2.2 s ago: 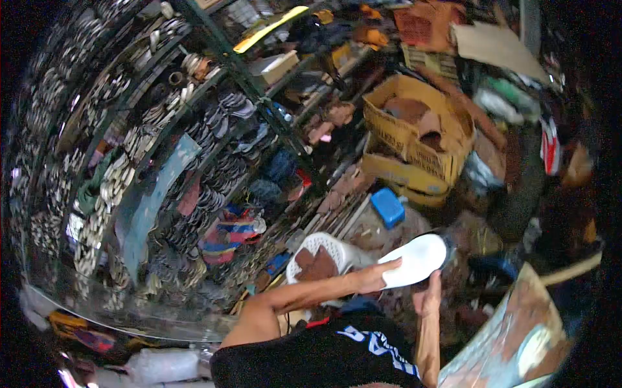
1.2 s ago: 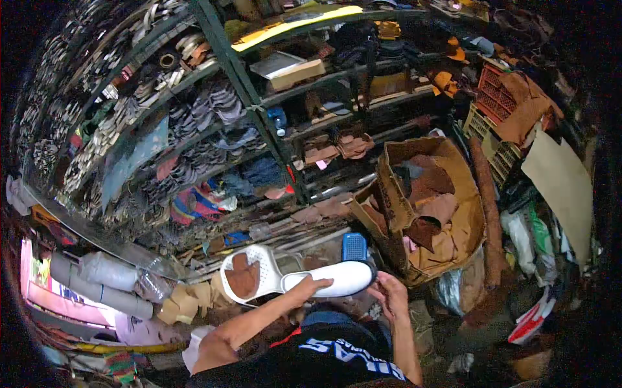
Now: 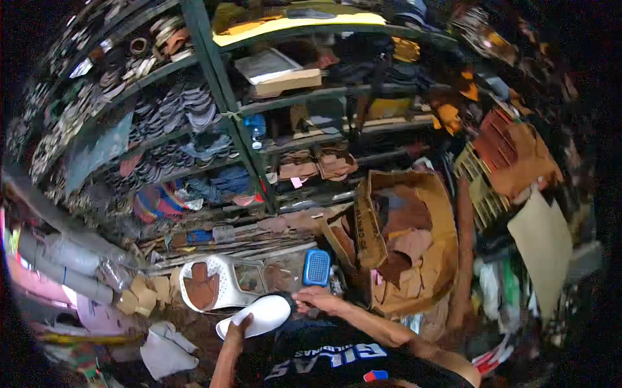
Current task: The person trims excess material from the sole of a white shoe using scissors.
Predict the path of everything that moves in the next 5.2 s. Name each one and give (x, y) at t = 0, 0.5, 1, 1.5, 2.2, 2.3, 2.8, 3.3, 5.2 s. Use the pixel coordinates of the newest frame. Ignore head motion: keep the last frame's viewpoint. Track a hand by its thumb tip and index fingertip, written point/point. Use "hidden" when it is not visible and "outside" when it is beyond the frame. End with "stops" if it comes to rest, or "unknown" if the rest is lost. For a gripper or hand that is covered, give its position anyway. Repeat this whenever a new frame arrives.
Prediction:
white shoe with black sole: (259, 316) (283, 310) (280, 328) (278, 314) (276, 321) (276, 323) (293, 301) (300, 286) (269, 284)
left hand: (254, 316)/(251, 312) (272, 312)/(273, 310) (267, 337)/(269, 332) (262, 323)/(264, 320) (261, 328)/(265, 323) (259, 331)/(262, 325) (275, 307)/(281, 299) (287, 291)/(290, 285) (255, 295)/(256, 287)
right hand: (294, 296)/(296, 304) (339, 154)/(332, 159) (305, 58)/(295, 65) (299, 74)/(293, 85) (332, 64)/(342, 56) (332, 66)/(341, 58) (356, 111)/(348, 108) (309, 252)/(304, 262) (462, 19)/(447, 19)

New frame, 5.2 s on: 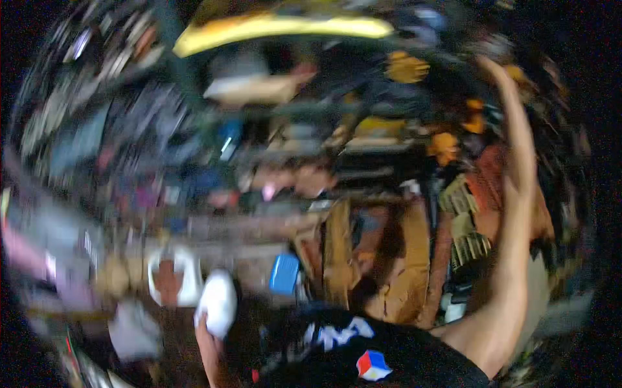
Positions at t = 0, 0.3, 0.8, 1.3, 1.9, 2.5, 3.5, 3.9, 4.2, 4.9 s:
white shoe with black sole: (218, 303) (174, 316) (153, 376) outside outside outside outside stops
blue-handled scissors: hidden (398, 171) (171, 363) outside (151, 387) outside outside outside outside outside
left hand: (202, 311)/(206, 302) (176, 332)/(173, 322) (154, 387)/(150, 373) outside outside outside outside outside stops
right hand: (486, 52)/(463, 46) (379, 172)/(372, 166) (184, 379)/(170, 355) outside outside/(157, 387) outside outside outside outside outside

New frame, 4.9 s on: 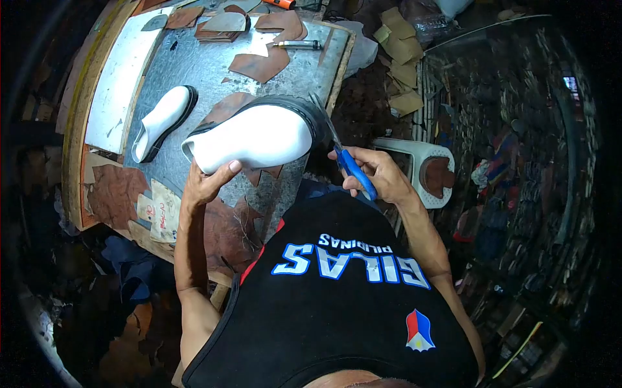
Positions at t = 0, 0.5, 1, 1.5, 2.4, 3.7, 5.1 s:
white shoe with black sole: (257, 135) (255, 137) (249, 141) (245, 143) (257, 135) (253, 130) (255, 129)
blue-handled scissors: (341, 150) (347, 149) (351, 157) (353, 159) (337, 148) (330, 164) (333, 169)
left hand: (237, 162)/(234, 150) (246, 169)/(240, 154) (245, 176)/(239, 157) (241, 180)/(234, 153) (230, 121)/(236, 123) (236, 114)/(237, 120) (243, 119)/(238, 120)
right hand: (341, 186)/(332, 155) (347, 178)/(338, 147) (359, 190)/(345, 159) (358, 189)/(348, 164) (314, 177)/(321, 134) (327, 192)/(324, 169) (329, 199)/(328, 179)

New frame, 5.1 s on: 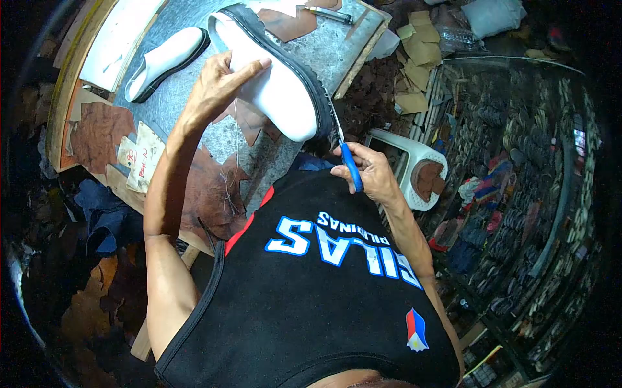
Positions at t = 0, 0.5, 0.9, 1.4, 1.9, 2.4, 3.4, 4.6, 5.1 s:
white shoe with black sole: (272, 81) (280, 81) (278, 79) (285, 80) (286, 82) (289, 82) (294, 83) (294, 96) (297, 103)
blue-handled scissors: (343, 144) (344, 142) (343, 141) (344, 141) (344, 140) (342, 140) (344, 140) (367, 134) (378, 138)
left hand: (264, 65)/(255, 67) (276, 73)/(266, 73) (277, 76)/(268, 77) (283, 81)/(275, 83) (283, 84)/(272, 88) (285, 93)/(271, 97) (293, 104)/(279, 102) (284, 108)/(277, 107) (289, 118)/(270, 117)
right hand: (332, 173)/(335, 152) (333, 173)/(333, 147) (331, 172)/(334, 151) (333, 174)/(333, 145) (333, 171)/(335, 149) (332, 175)/(333, 148) (332, 174)/(334, 146) (365, 170)/(370, 123) (386, 166)/(386, 127)

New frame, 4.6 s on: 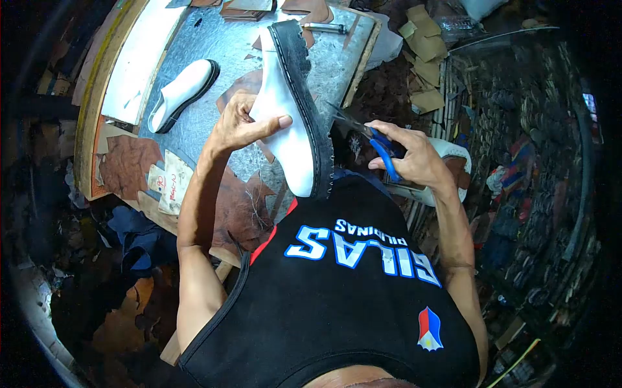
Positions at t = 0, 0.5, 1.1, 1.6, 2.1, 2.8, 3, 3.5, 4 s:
white shoe with black sole: (294, 111) (296, 116) (289, 125) (329, 101) (340, 98) (319, 96) (304, 110) (290, 120) (259, 147)
blue-handled scissors: (369, 135) (381, 137) (377, 130) (403, 116) (405, 70) (348, 59) (377, 42) (338, 84) (300, 22)
left hand: (286, 122)/(281, 122) (290, 130)/(275, 132) (289, 144)/(275, 141) (336, 120)/(319, 122) (346, 116)/(327, 128) (338, 119)/(316, 127) (309, 126)/(294, 132) (283, 128)/(282, 127) (215, 100)/(249, 72)
right hand: (373, 170)/(371, 124) (394, 163)/(386, 125) (394, 150)/(376, 117) (422, 139)/(403, 109) (417, 102)/(400, 79) (357, 76)/(345, 49) (372, 70)/(370, 48) (340, 108)/(344, 74) (304, 51)/(287, 30)

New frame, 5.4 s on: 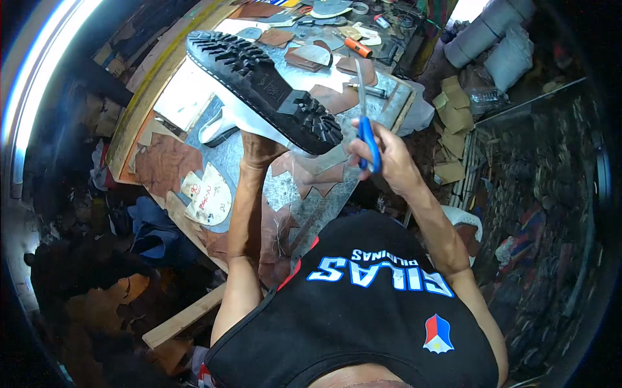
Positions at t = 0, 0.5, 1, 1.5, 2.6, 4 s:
white shoe with black sole: (262, 94) (222, 104) (211, 113) (201, 127) hidden hidden
blue-handled scissors: (364, 121) (368, 161) (356, 148) (354, 145) (357, 153) (359, 153)
left hand: (300, 133)/(276, 99) (275, 133)/(256, 110) (257, 131)/(251, 111) (212, 136)/(223, 115) unknown
right hand: (354, 145)/(352, 127) (363, 192)/(365, 156) (355, 185)/(360, 143) (353, 183)/(355, 144) (362, 190)/(357, 147) (367, 176)/(359, 147)

